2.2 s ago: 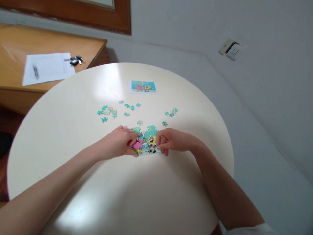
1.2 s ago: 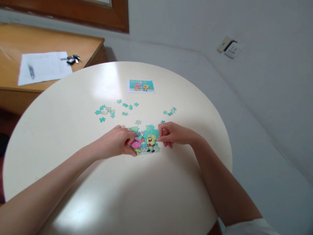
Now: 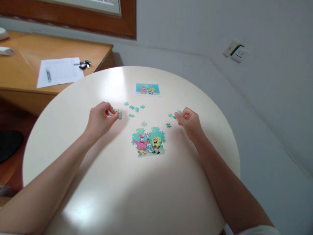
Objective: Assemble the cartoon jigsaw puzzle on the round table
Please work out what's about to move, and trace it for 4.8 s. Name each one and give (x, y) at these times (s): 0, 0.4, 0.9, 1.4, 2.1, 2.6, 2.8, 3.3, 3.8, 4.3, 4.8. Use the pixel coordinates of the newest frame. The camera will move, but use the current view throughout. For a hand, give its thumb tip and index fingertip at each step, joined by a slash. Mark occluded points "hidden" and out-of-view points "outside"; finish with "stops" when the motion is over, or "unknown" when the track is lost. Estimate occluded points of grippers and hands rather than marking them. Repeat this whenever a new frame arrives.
dark teal jigsaw piece: (169, 125) (169, 125) (169, 125) (168, 124) (165, 128) (165, 142) stops
right hand: (173, 112)/(183, 117) (173, 112)/(184, 118) (169, 118)/(182, 123) (166, 127)/(171, 124) (165, 129)/(168, 128) (165, 145)/(167, 143) (165, 144)/(166, 144) (165, 144)/(167, 143) (165, 144)/(169, 142) (167, 124)/(174, 125) (169, 123)/(175, 126)

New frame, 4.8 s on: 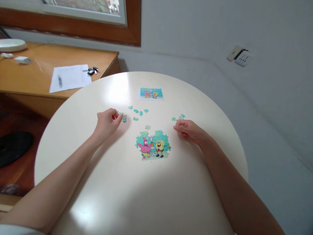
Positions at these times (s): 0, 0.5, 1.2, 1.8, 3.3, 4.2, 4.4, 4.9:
green jigsaw piece: (136, 119) (136, 119) (136, 123) (135, 124) hidden hidden hidden (131, 129)
pale green jigsaw piece: (148, 127) (148, 127) (148, 127) (148, 127) (148, 127) (141, 125) (139, 125) (138, 127)
left hand: (121, 115)/(117, 121) (115, 111)/(116, 114) (133, 124)/(135, 127) (132, 125)/(136, 126) (143, 136)/(152, 131) (138, 128)/(143, 127) (137, 128)/(140, 128) (135, 128)/(138, 129)

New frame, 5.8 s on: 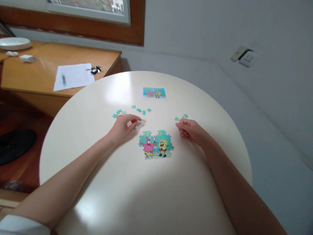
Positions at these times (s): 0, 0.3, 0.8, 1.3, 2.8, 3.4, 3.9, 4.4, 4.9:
pale green jigsaw piece: (140, 123) (139, 123) (140, 126) (143, 125) (143, 156) (143, 157) (143, 157) (143, 157) hidden
left hand: (138, 122)/(140, 122) (139, 121)/(139, 122) (141, 122)/(140, 125) (141, 125)/(143, 123) (145, 155)/(142, 159) (142, 153)/(138, 154) (142, 153)/(140, 156) (144, 153)/(143, 156) (145, 153)/(144, 155)

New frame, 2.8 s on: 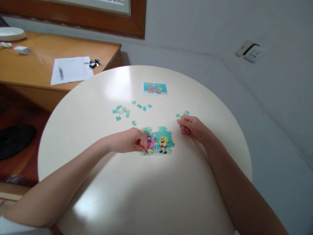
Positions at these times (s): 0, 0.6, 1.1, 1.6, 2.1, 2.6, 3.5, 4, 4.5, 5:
left hand: (145, 151)/(142, 155) (142, 149)/(138, 151) (142, 149)/(140, 152) (145, 149)/(144, 152) (145, 149)/(144, 152) (146, 150)/(142, 152) (139, 150)/(138, 151) (139, 153)/(139, 154) (137, 151)/(145, 160) (139, 147)/(148, 154)

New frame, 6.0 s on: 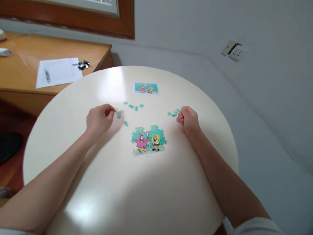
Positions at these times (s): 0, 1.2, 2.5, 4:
left hand: (110, 113)/(115, 113) (110, 113)/(116, 114) (106, 110)/(112, 110) (119, 113)/(121, 113)
right hand: (178, 105)/(182, 111) (175, 109)/(182, 113) (177, 108)/(185, 115) (176, 116)/(172, 112)

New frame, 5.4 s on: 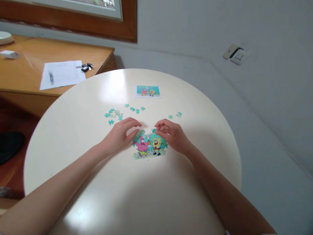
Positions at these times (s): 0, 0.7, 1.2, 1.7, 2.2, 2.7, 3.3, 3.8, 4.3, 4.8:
turquoise jigsaw piece: (155, 130) (150, 133) (145, 136) (138, 144) hidden hidden hidden (136, 148) stops
left hand: (138, 129)/(142, 128) (148, 142)/(150, 136) (146, 138)/(148, 136) (136, 145)/(136, 145) (134, 150)/(134, 150) (134, 149)/(133, 150) (133, 149)/(132, 150) (133, 150)/(132, 150) (134, 148)/(132, 148) (134, 147)/(130, 148)
right hand: (155, 132)/(155, 128) (149, 136)/(153, 124) (149, 135)/(152, 124) (149, 135)/(151, 126) (147, 136)/(150, 128) (147, 138)/(149, 130) (147, 138)/(149, 132) (146, 142)/(143, 142) (147, 143)/(143, 143) (149, 135)/(148, 136)

